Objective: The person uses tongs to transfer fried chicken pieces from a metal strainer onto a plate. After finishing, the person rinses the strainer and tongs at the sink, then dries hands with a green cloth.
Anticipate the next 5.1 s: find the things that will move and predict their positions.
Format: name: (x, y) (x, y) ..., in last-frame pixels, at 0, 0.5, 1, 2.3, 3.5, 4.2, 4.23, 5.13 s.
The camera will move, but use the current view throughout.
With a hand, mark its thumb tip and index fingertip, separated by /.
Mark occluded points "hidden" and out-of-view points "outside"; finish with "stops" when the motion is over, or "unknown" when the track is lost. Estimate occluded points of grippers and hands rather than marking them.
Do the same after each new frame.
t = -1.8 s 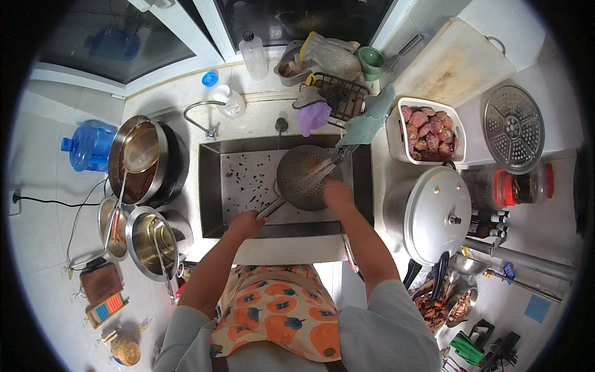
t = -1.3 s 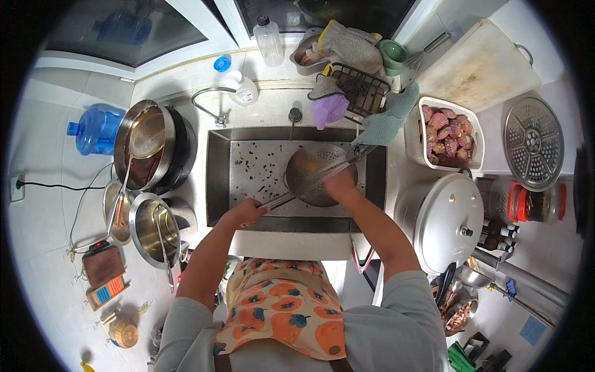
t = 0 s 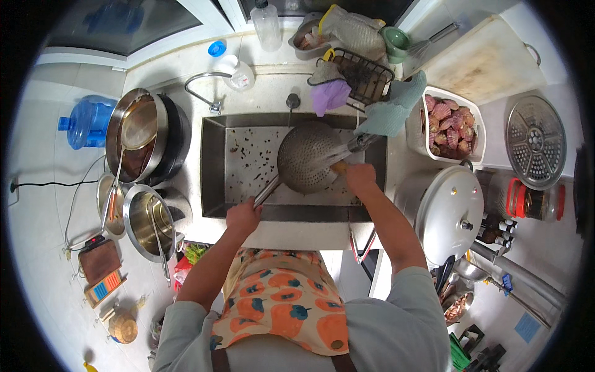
perforated metal strainer with long handle: (310, 159) (306, 164) (307, 164) (307, 160) (312, 161) (315, 168) (314, 168) (296, 165)
wooden-handled pot brush: (342, 168) (335, 149) (329, 144) (309, 157) (303, 170) (376, 173) (374, 173) (333, 174)
left hand: (261, 206)/(252, 202) (257, 207)/(249, 204) (257, 204)/(250, 204) (259, 204)/(250, 203) (259, 199)/(252, 199) (247, 204)/(240, 193) (246, 204)/(239, 193) (246, 214)/(237, 215)
right hand: (340, 180)/(340, 181) (336, 180)/(337, 179) (328, 163)/(330, 162) (333, 174)/(334, 176) (326, 179)/(328, 177) (374, 198)/(378, 186) (373, 201)/(377, 188) (339, 200)/(341, 183)

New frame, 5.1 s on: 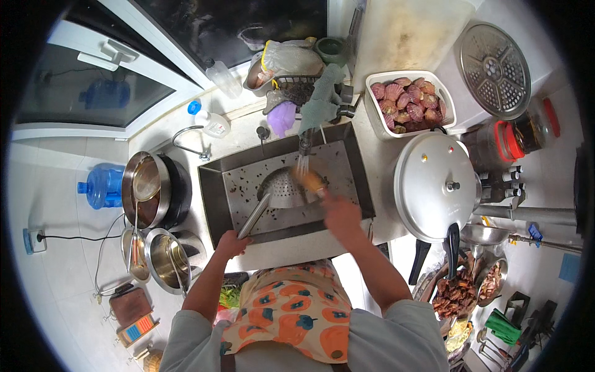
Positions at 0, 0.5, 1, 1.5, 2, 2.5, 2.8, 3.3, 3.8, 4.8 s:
perforated metal strainer with long handle: (286, 189) (291, 190) (276, 184) (254, 187) (252, 200) (246, 202) (247, 199) (245, 197) (238, 204) (240, 216)
wooden-handled pot brush: (315, 185) (320, 171) (319, 179) (328, 146) (339, 131) (327, 188) (329, 196) (362, 160) (308, 36) (309, 31)
left hand: (251, 241)/(245, 244) (242, 235)/(238, 228) (226, 235)/(223, 229) (225, 255)/(219, 250) (234, 271)/(227, 270) (229, 275)/(222, 273) (230, 272)/(223, 271) (233, 271)/(225, 271) (234, 281)/(227, 283) (242, 295)/(235, 297)
right hand: (327, 207)/(325, 191) (320, 191)/(320, 184) (319, 183)/(319, 176) (338, 159)/(346, 152) (347, 125)/(357, 98) (335, 212)/(342, 211) (342, 209)/(346, 204) (404, 177)/(422, 147) (325, 5)/(326, 12) (332, 6)/(331, 9)

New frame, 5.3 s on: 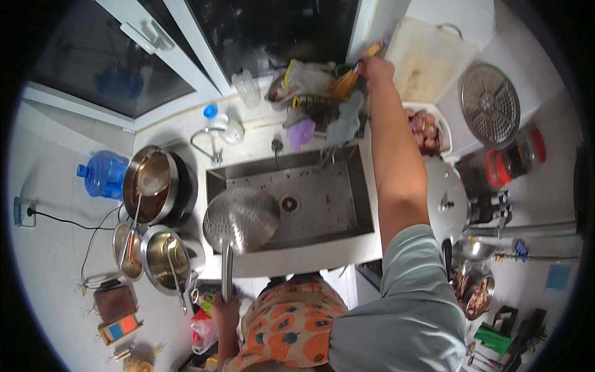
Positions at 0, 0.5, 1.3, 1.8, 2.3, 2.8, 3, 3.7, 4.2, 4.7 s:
perforated metal strainer with long handle: (240, 221) (245, 214) (193, 271) (243, 214) (252, 222) (266, 226) (258, 230) (80, 258) (96, 254) (78, 245)
wooden-handled pot brush: (353, 76) hidden hidden (368, 72) stops
metal tongs with red grips: (351, 272) (351, 272) (339, 266) (312, 294) (331, 272) (360, 296) (359, 298) (343, 264) (313, 265) (150, 242)
left hand: (236, 298)/(229, 299) (234, 288)/(231, 289) (209, 289)/(205, 286) (246, 291)/(243, 293) (251, 293)/(250, 291) (250, 294)/(244, 285) (253, 303)/(248, 294) (122, 309)/(123, 309) (126, 303)/(127, 306) (122, 307)/(122, 302)
right hand: (362, 55)/(363, 59) (333, 300)/(334, 291) (340, 258)/(343, 256) (324, 289)/(324, 284) (337, 276)/(340, 273) (363, 306)/(367, 301) (364, 308)/(365, 305) (334, 292)/(331, 290) (298, 285)/(289, 277) (136, 272)/(143, 274)

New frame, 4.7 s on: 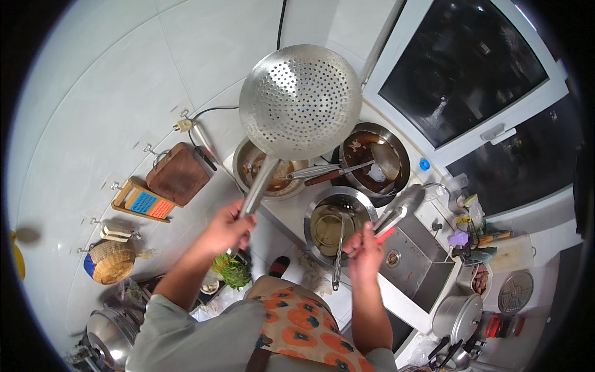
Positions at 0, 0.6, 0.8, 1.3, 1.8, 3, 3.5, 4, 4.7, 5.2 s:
perforated metal strainer with long handle: (299, 104) (460, 185) (464, 242) (436, 277) (454, 280) (421, 272) (481, 270) (496, 280) (484, 277) (484, 281)
metal tongs with red grips: (392, 217) (446, 256) (442, 297) (419, 325) (458, 336) (415, 302) (466, 344) (500, 308) (491, 302) (477, 340)
sauce-stained steel bowl: (271, 171) (271, 171) (272, 165) (238, 193) (415, 239) (423, 274) stops
left hand: (257, 219)/(259, 212) (265, 205)/(262, 201) (241, 181)/(243, 184) (214, 233)/(212, 242) (373, 278)/(369, 269) (373, 283)/(369, 283) (432, 326)/(429, 326) (476, 335)/(474, 332) (473, 335)/(471, 333) (432, 321)/(429, 322)
right hand: (368, 225)/(364, 231) (395, 261)/(413, 256) (407, 300)/(421, 297) (396, 331)/(407, 327) (439, 351)/(450, 341) (415, 323)/(418, 316) (461, 349)/(467, 338) (486, 315)/(491, 309) (479, 313)/(483, 312) (471, 339)/(473, 341)

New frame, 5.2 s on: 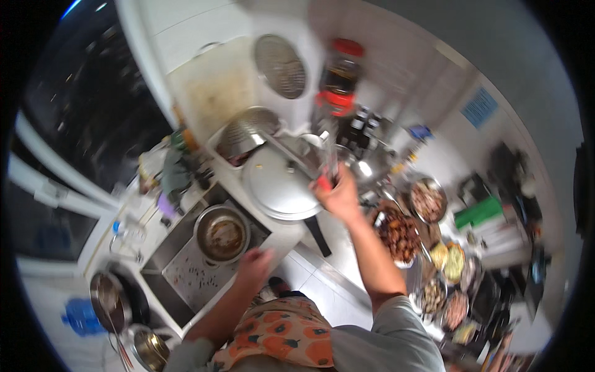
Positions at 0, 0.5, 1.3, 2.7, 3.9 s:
metal tongs with red grips: (325, 160) (408, 279) (504, 220) (496, 224) (496, 224)
green cloth: (478, 213) (478, 213) (478, 213) (304, 301) (268, 266)
left hand: (262, 256)/(262, 261) (223, 300)/(228, 295) (298, 320)/(297, 314) (332, 335)/(353, 315) (233, 338)/(229, 324)
right hand: (312, 185)/(321, 176) (400, 300)/(415, 287) (504, 215)/(509, 220) (367, 335)/(397, 320) (214, 369)/(226, 351)

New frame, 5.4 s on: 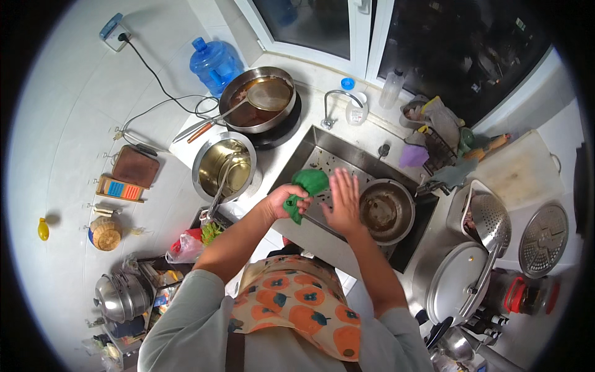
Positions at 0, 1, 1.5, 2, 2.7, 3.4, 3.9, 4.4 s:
green cloth: (305, 189) (308, 197) (309, 188) hidden hidden (319, 197) (312, 199) (315, 199)
left hand: (308, 193)/(315, 194) (313, 197)/(313, 200) (302, 193)/(303, 184) (302, 184)/(314, 175) (317, 195)/(310, 200) (315, 191)/(319, 188) (312, 193)/(319, 188) (316, 202)/(313, 205)
right hand: (322, 201)/(323, 180) (325, 203)/(326, 193) (313, 201)/(314, 197) (301, 185)/(305, 192) (315, 196)/(319, 188) (311, 201)/(314, 202) (301, 201)/(308, 208) (325, 205)/(329, 189)

